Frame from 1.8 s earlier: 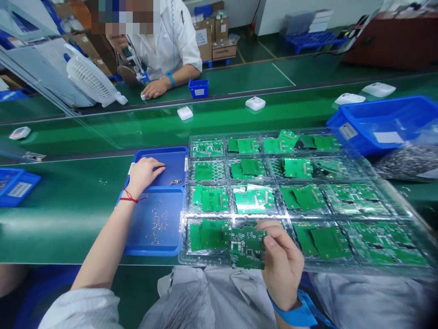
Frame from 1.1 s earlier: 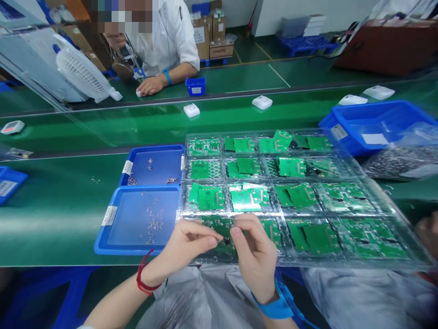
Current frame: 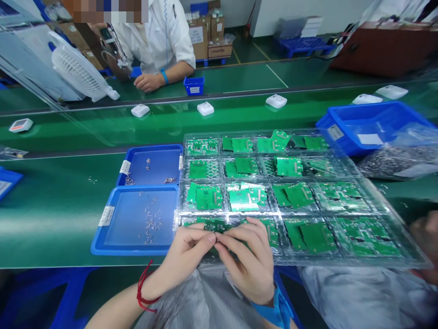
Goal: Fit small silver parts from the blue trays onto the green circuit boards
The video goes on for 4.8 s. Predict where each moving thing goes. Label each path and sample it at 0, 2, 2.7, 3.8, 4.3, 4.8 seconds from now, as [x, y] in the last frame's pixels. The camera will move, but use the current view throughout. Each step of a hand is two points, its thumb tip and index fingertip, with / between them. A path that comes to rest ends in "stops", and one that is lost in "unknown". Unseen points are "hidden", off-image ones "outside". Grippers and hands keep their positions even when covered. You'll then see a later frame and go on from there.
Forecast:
green circuit board: [215, 232] [225, 250] [219, 246] [228, 261] [228, 258] [226, 255]
small silver part: [216, 238] hidden [233, 232] [229, 235] stops
left hand: [216, 231]/[211, 257] [212, 256]/[220, 231] [211, 253]/[219, 236] [217, 269]/[226, 256] [218, 276]/[228, 260] [219, 278]/[225, 261]
right hand: [222, 238]/[216, 237] [236, 228]/[237, 231] [239, 232]/[236, 238] [236, 237]/[226, 233] [234, 239]/[223, 228] [233, 241]/[222, 237]

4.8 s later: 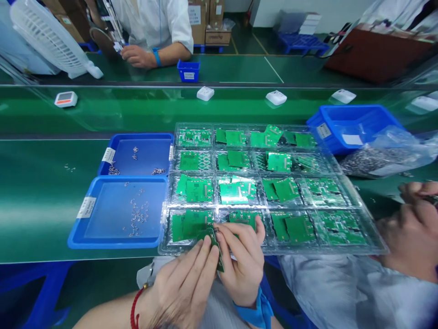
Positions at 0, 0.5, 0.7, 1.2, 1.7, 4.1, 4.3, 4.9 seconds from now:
green circuit board: [214, 247] [213, 249] [213, 249] [213, 247] [212, 247] [204, 257] [205, 257] [210, 262]
left hand: [205, 270]/[212, 253] [204, 272]/[215, 254] [207, 273]/[215, 256] [208, 272]/[214, 251] [206, 266]/[212, 246] [190, 269]/[206, 255] [202, 288]/[211, 264] [209, 293]/[215, 267]
right hand: [222, 233]/[210, 230] [222, 236]/[210, 233] [222, 237]/[210, 232] [218, 236]/[210, 231] [218, 229]/[214, 231] [209, 243]/[208, 236] [219, 242]/[213, 251] [220, 247]/[213, 251]

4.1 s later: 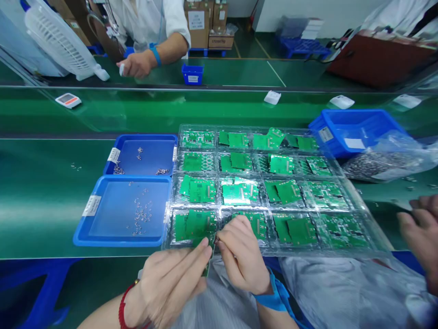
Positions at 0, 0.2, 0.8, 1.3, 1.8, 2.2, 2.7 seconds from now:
left hand: [194, 267]/[210, 253] [206, 286]/[214, 262] [212, 291]/[218, 266] [187, 257]/[201, 243] unknown
right hand: [212, 242]/[212, 235] [222, 241]/[217, 249] [224, 246]/[217, 250] [231, 247]/[228, 256] [232, 243]/[226, 244] [230, 237]/[223, 243] [227, 239]/[219, 244]

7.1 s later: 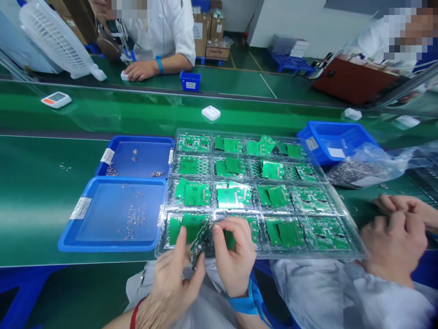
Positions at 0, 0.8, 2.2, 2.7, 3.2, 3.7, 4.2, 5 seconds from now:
green circuit board: [201, 243] [206, 248] [197, 165] stops
green circuit board: [188, 165] [188, 165] hidden [193, 185] [213, 233] [231, 251] stops
left hand: [197, 251]/[183, 225] [200, 256]/[208, 234] [188, 160]/[180, 163] [180, 182]/[173, 186] unknown
right hand: [219, 225]/[216, 231] [218, 232]/[211, 237] [243, 233]/[238, 237] [248, 235]/[234, 236] [230, 235]/[232, 243] [246, 233]/[243, 245] stops

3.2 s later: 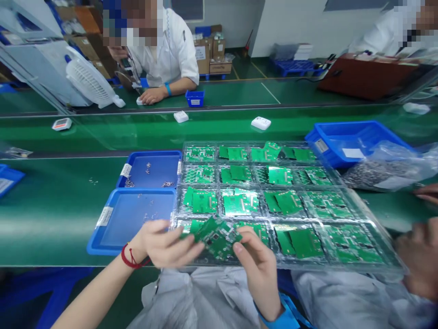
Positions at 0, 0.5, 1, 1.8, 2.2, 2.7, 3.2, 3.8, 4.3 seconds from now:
green circuit board: [218, 238] [235, 255] stops
right hand: [234, 240]/[237, 249] [250, 238]/[247, 250] stops

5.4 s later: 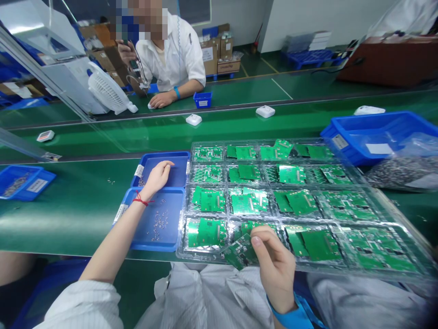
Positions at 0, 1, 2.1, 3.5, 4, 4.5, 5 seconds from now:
green circuit board: [241, 251] [238, 260] [215, 265] [217, 271] [214, 266] [213, 267] [219, 293]
left hand: [174, 164]/[173, 165] [196, 202]/[201, 206] [204, 247]/[212, 234] [201, 242]/[208, 232] [200, 244]/[205, 232] [198, 243]/[204, 230] [197, 248]/[204, 242]
right hand: [254, 236]/[253, 248] [235, 223]/[231, 237] [212, 245]/[210, 251] [214, 243]/[211, 250] [207, 243]/[205, 248] [203, 242]/[204, 247] [206, 243]/[208, 255]

